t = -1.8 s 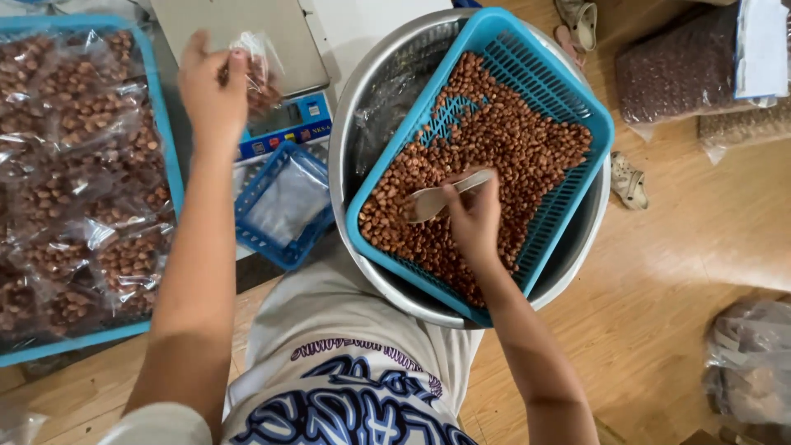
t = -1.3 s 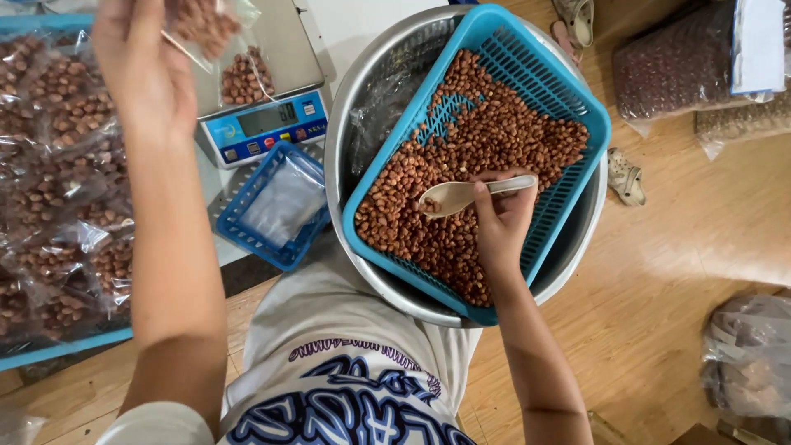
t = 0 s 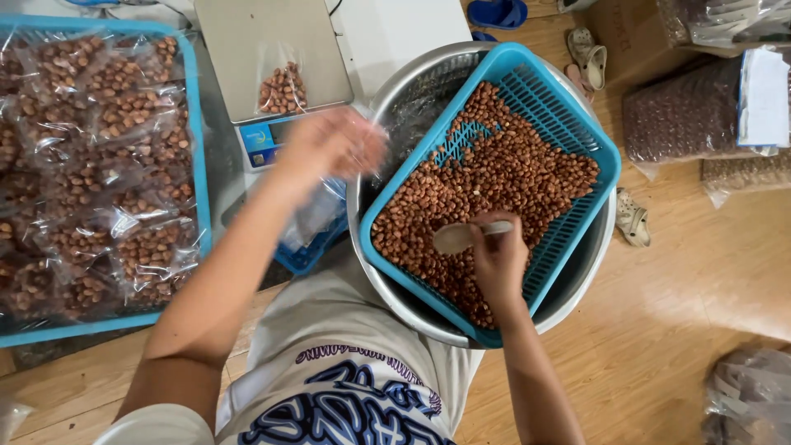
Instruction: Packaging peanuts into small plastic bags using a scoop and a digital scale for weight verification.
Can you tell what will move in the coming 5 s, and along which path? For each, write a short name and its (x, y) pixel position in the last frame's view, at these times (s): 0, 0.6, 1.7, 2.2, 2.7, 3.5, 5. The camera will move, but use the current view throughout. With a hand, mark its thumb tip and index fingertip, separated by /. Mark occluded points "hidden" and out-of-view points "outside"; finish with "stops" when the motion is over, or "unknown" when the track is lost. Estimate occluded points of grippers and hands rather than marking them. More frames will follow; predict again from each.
plastic spoon: (467, 235) (483, 231) (473, 226) (484, 227) (501, 249) (507, 166) (503, 221)
small clear peanut bag: (362, 146) (280, 33) (426, 286) (410, 245) (249, 39) (296, 77) (296, 77)
left hand: (359, 122)/(373, 129) (274, 29)/outside (443, 269)/(454, 259) (428, 220)/(426, 231) (258, 25)/(246, 5) (280, 173)/(275, 168) (399, 130)/(405, 120)
right hand: (478, 224)/(487, 216) (491, 223)/(507, 218) (485, 216)/(506, 218) (495, 219)/(516, 222) (513, 243)/(530, 242) (517, 160)/(530, 162) (514, 221)/(517, 217)

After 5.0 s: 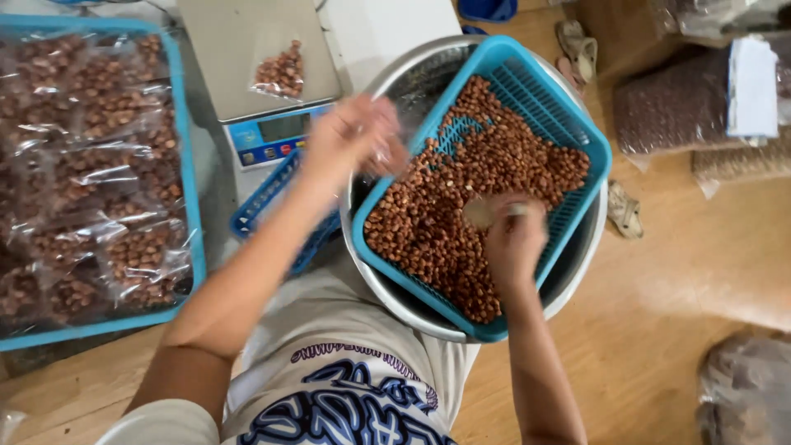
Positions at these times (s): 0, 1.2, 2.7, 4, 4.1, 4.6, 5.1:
plastic spoon: (492, 211) (493, 160) (518, 193) (490, 238) (504, 236) (458, 217) (452, 197)
small clear peanut bag: (384, 146) (291, 71) (291, 71) hidden hidden hidden hidden
small clear peanut bag: hidden hidden (449, 228) (300, 77) stops
left hand: (386, 121)/(391, 112) (203, 99)/(214, 97) (461, 221)/(463, 193) (61, 164)/(50, 153) (59, 142)/outside (312, 234)/(326, 213) (347, 165)/(348, 159)
right hand: (502, 212)/(505, 207) (497, 155)/(506, 154) (530, 182)/(551, 185) (498, 229)/(515, 228) (513, 225)/(531, 225) (453, 212)/(457, 194) (456, 187)/(471, 181)

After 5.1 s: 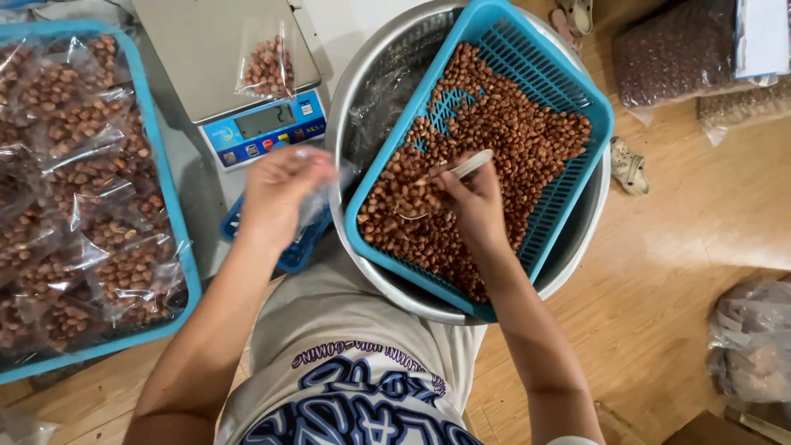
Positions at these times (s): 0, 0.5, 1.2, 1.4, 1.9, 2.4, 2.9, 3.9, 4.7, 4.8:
plastic spoon: (442, 183) (516, 181) (489, 188) (487, 194) (461, 177) (453, 194) (476, 202) (466, 195) (417, 205) (422, 207)
small clear peanut bag: (267, 64) (267, 64) (310, 112) (325, 129) (369, 179) (420, 261) (305, 149) (233, 72) stops
small clear peanut bag: (316, 188) (454, 205) (283, 76) (242, 50) (238, 82) (238, 82) (238, 82) hidden hidden hidden
left hand: (326, 162)/(326, 155) (461, 197)/(464, 171) (266, 43)/(267, 47) (224, 19)/outside (350, 134)/(367, 143) (417, 242)/(423, 236) (295, 114)/(288, 134) (68, 182)/(64, 171) (281, 190)/(281, 191) (284, 176)/(276, 172)
right hand: (446, 172)/(460, 164) (523, 169)/(536, 180) (500, 178)/(513, 178) (499, 185)/(514, 184) (474, 164)/(489, 165) (465, 184)/(483, 183) (491, 187)/(508, 192) (473, 185)/(477, 181) (409, 203)/(422, 190) (415, 203)/(431, 190)

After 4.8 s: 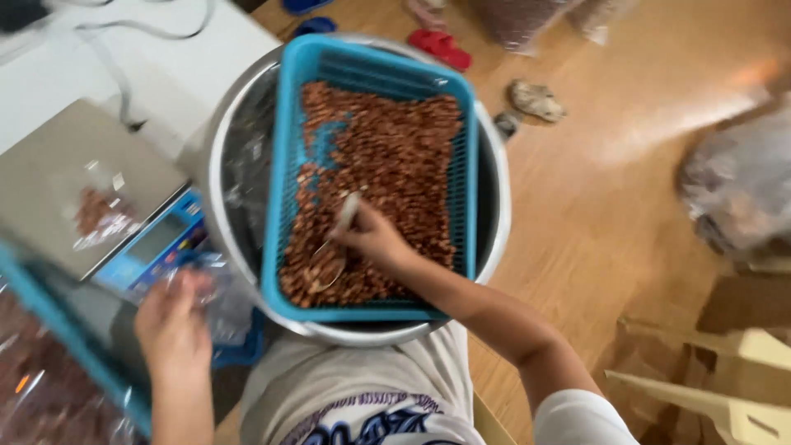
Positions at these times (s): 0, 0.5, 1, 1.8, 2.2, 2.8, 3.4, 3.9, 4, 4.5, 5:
plastic spoon: (336, 242) (341, 220) (377, 210) (390, 235) (443, 215) (327, 234) (351, 215) (350, 234) (354, 225) (366, 225) (342, 161)
small clear peanut bag: (222, 297) (329, 244) (171, 231) (109, 211) (109, 211) (109, 211) (109, 211) (36, 213) (19, 214) outside hidden
small clear peanut bag: hidden hidden hidden hidden hidden (214, 302) (341, 241) (146, 199) (122, 208) (97, 207) (97, 207)
left hand: (190, 279)/(181, 278) (336, 247)/(325, 211) (140, 202)/(132, 187) outside (119, 308)/(129, 296) (182, 280)/(186, 275) (340, 235)/(335, 206) (115, 178)/(130, 189) (77, 189)/(92, 190) outside outside
right hand: (328, 242)/(337, 222) (338, 214)/(347, 214) (388, 199)/(401, 200) (396, 223)/(407, 218) (450, 203)/(448, 184) (326, 222)/(332, 212) (354, 209)/(355, 217) (346, 226)/(349, 214) (354, 217)/(357, 204) (365, 214)/(371, 203) (341, 147)/(344, 151)

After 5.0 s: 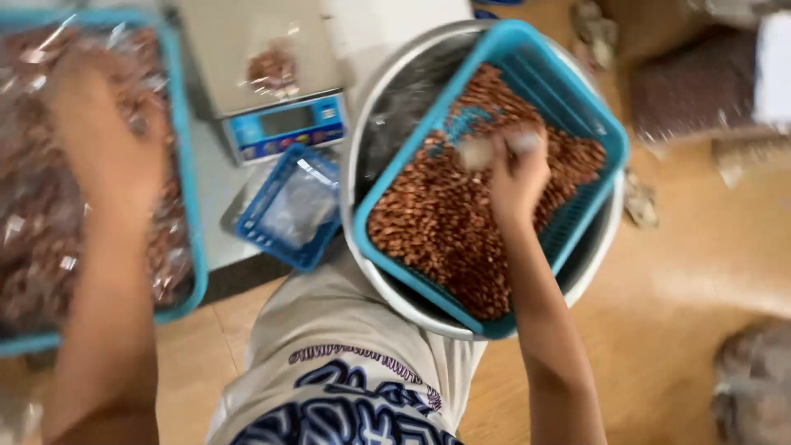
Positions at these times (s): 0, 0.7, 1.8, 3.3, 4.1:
plastic spoon: (494, 148) (442, 195) (516, 194) (516, 199) (434, 195)
small clear peanut bag: hidden (307, 202) (465, 226) (277, 80) (277, 80)
left hand: (141, 106)/(128, 73) (291, 176)/(300, 173) (461, 210)/(463, 197) unknown
right hand: (502, 136)/(502, 141) (445, 192)/(457, 187) (527, 188)/(548, 184) (513, 199)/(524, 187) (437, 188)/(446, 184)

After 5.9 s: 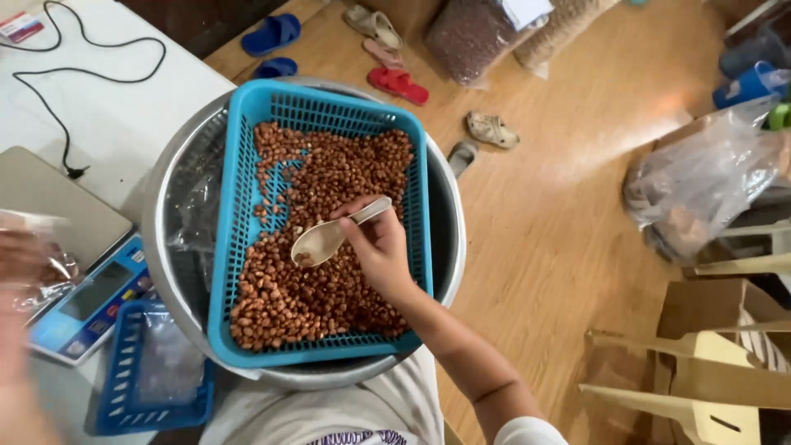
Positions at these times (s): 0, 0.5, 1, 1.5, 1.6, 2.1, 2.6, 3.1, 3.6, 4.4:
plastic spoon: (337, 232) (340, 227) (338, 233) (292, 262) (297, 265) (329, 264) (341, 264) (311, 226) (265, 271) (315, 244)
small clear peanut bag: (52, 274) (308, 293) (244, 310) (316, 336) (318, 351) (91, 265) (34, 260) stops
small clear peanut bag: hidden (42, 265) (42, 265) (42, 265) (42, 265) (42, 265) outside hidden hidden hidden
small clear peanut bag: hidden hidden hidden hidden hidden hidden hidden hidden (165, 334) (299, 283)
right hand: (342, 219)/(351, 213) (350, 211)/(370, 208) (341, 217)/(355, 212) (294, 248)/(305, 239) (297, 250)/(306, 243) (330, 253)/(332, 243) (339, 254)/(343, 243) (309, 216)/(318, 212) (267, 266)/(268, 260) (309, 241)/(311, 243)

